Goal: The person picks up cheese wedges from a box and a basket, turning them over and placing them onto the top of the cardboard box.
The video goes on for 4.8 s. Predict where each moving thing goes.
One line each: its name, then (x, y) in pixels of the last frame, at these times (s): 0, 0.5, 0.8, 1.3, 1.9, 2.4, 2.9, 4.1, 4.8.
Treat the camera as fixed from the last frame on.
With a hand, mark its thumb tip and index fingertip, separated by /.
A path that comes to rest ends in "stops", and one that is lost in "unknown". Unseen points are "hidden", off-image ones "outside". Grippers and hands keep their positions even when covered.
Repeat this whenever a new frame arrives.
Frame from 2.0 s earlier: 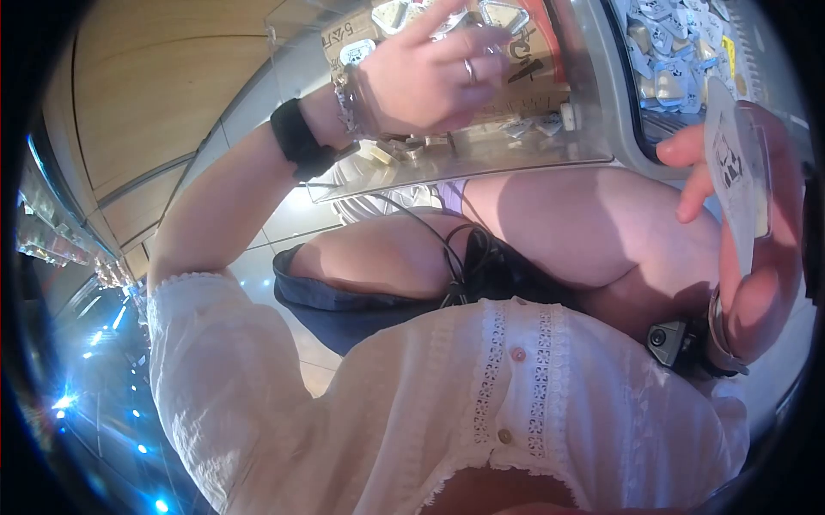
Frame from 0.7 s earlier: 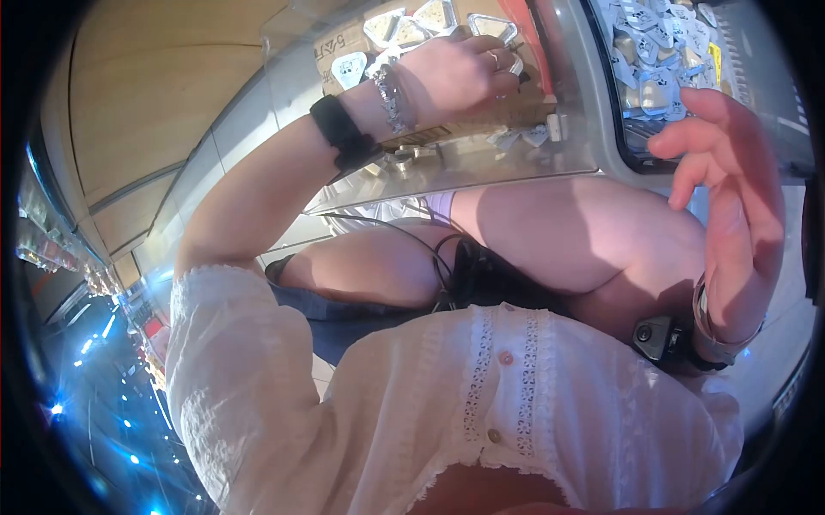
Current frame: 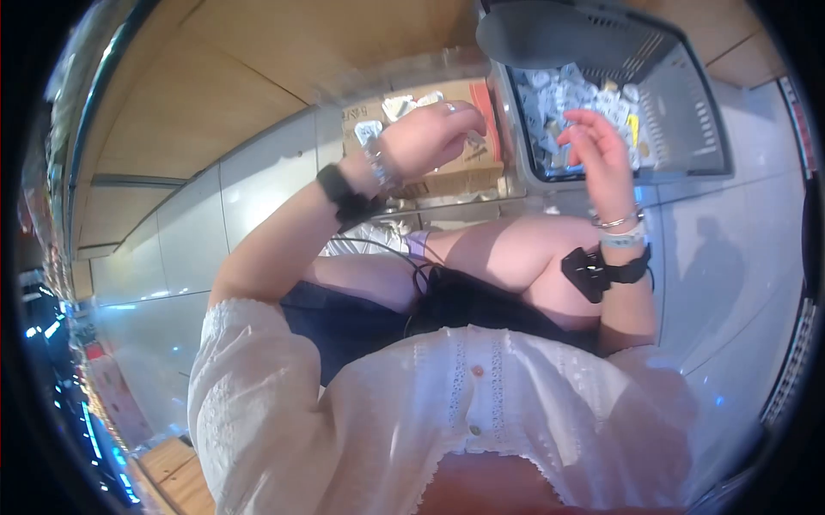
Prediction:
small bunch of cheese wedges: (473, 136) (380, 226) (257, 273) hidden hidden hidden hidden hidden hidden
left hand: (459, 147)/(478, 138) (369, 253)/(350, 196) (333, 192)/(330, 161) (326, 172)/(334, 171) (340, 178)/(345, 175) (333, 196)/(329, 184) (499, 312)/(507, 309) (465, 292)/(471, 280) (464, 294)/(470, 285)
right hand: (571, 132)/(564, 116) (380, 231)/(373, 190) unknown

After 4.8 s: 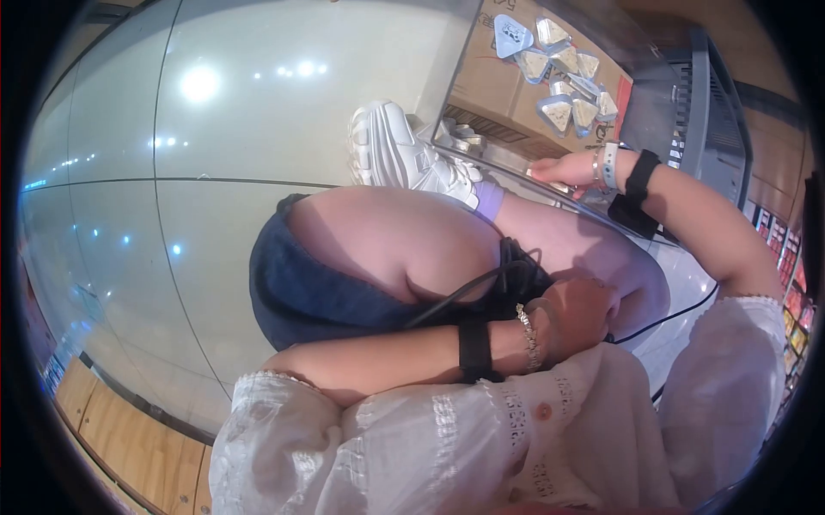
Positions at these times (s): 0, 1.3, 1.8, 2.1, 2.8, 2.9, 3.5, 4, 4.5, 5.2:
pair of cheese wedges: (539, 171) (631, 145) (693, 199) (655, 209) hidden hidden hidden hidden hidden hidden
left hand: (596, 319)/(604, 311) (625, 272)/(634, 255) (631, 202)/(624, 176) (651, 224)/(647, 188) (637, 242)/(640, 224) (629, 253)/(635, 238) (635, 323)/(628, 314) (600, 354)/(604, 344) (601, 336)/(607, 324) (602, 343)/(610, 329)
right hand: (533, 176)/(531, 178) (644, 143)/(619, 136) (708, 200)/(683, 183) (660, 224)/(651, 203) unknown

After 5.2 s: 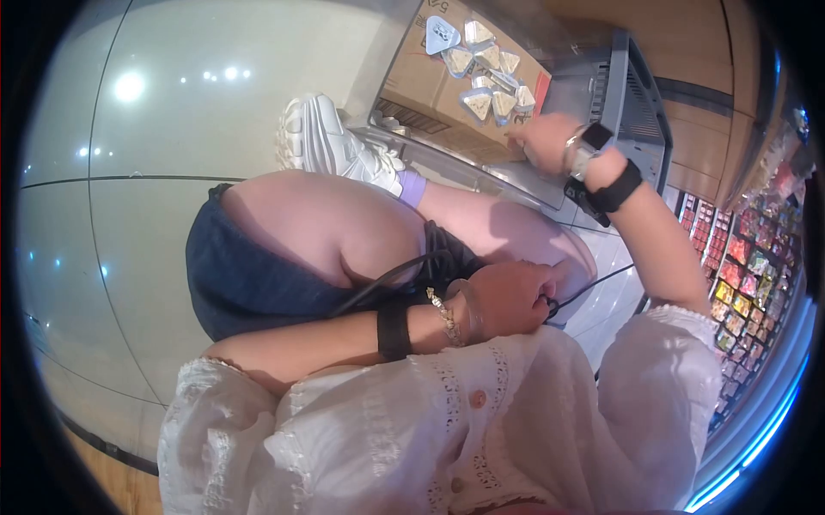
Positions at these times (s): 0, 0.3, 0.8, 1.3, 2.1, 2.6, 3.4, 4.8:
triangular cheese wedge pack: (525, 98) (519, 75) (508, 74) (575, 46) hidden hidden hidden hidden
cheese wedge with blue label: (440, 35) (440, 35) (440, 35) (440, 35) (440, 35) (440, 35) (474, 10) (477, 41)
left hand: (540, 303)/(544, 290) (539, 308)/(544, 294) (538, 305)/(542, 293) (536, 303)/(540, 294) (550, 295)/(545, 282) (523, 327)/(524, 315) (508, 307)/(519, 298) (507, 304)/(519, 295)
right hand: (540, 153)/(521, 140) (517, 84)/(516, 52) (502, 86)/(511, 65) (600, 52)/(605, 37) unknown

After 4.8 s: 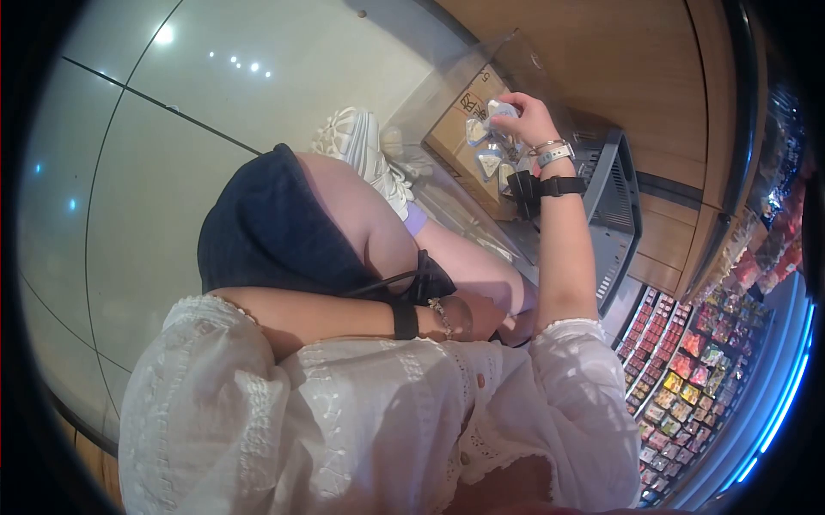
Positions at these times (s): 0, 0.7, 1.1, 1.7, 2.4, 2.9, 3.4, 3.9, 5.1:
stack of cheese wedges: hidden hidden hidden (530, 176) (513, 157) (518, 162) (513, 159) (552, 150) (622, 211)
left hand: (480, 331)/(490, 327) (486, 341)/(494, 329) (496, 336)/(503, 326) (481, 368)/(470, 355) (476, 350)/(483, 342) (474, 344)/(481, 338) (475, 342)/(486, 334) (475, 340)/(485, 333) (537, 274)/(540, 270)

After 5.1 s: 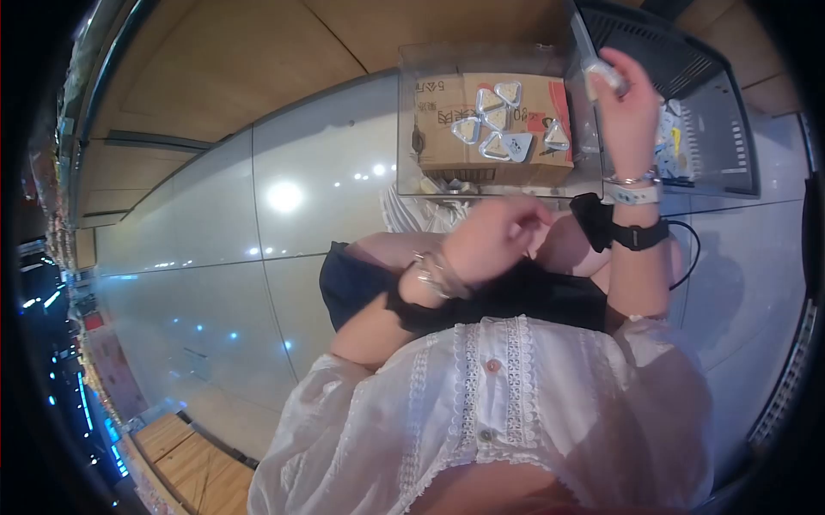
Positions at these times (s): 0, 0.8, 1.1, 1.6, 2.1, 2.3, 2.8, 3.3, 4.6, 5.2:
stack of cheese wedges: (602, 77) (615, 93) (585, 96) (605, 91) (613, 95) (617, 97) (613, 97) (616, 99) hidden hidden
cheese wedge with blue label: (517, 145) (554, 107) hidden hidden hidden hidden hidden hidden hidden hidden
left hand: (531, 227)/(540, 219) (536, 105)/(549, 95) (578, 79)/(591, 59) (476, 180)/(495, 186) (463, 188)/(476, 190) (464, 187)/(474, 190) (471, 192)/(479, 193) (459, 190)/(463, 190) (486, 173)/(502, 176) (469, 180)/(481, 184)
right hand: (593, 75)/(604, 56) (631, 84)/(619, 72) (613, 81)/(588, 72) (625, 69)/(607, 52) (630, 76)/(614, 59) (639, 84)/(624, 66) stops

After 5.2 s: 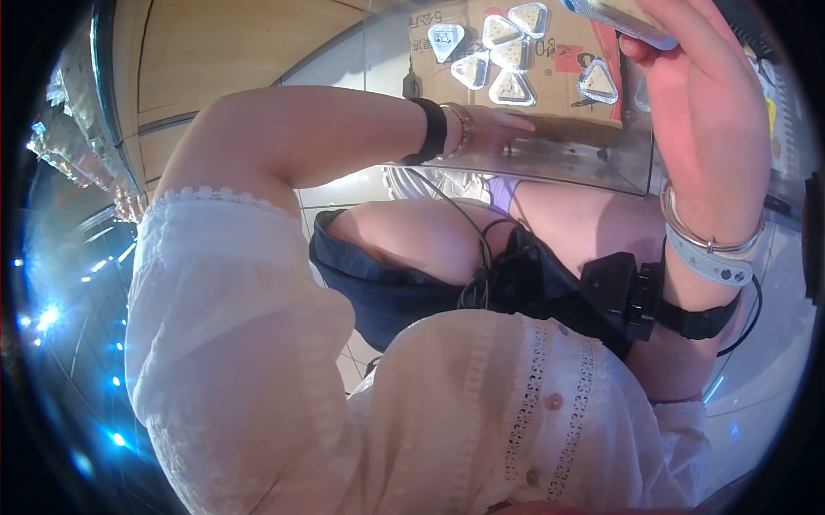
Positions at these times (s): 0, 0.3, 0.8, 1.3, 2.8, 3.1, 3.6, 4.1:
stack of cheese wedges: hidden hidden (638, 28) (631, 24) (612, 35) (623, 42) (619, 41) (712, 30)
triangular cheese wedge pack: hidden hidden hidden hidden hidden hidden (523, 22) (544, 20)
left hand: (488, 135)/(506, 139) (481, 136)/(501, 136) (471, 141)/(474, 139) (460, 140)/(465, 140) (422, 123)/(423, 120) (415, 124)/(413, 119) (521, 35)/(541, 22) (539, 26)/(559, 11)

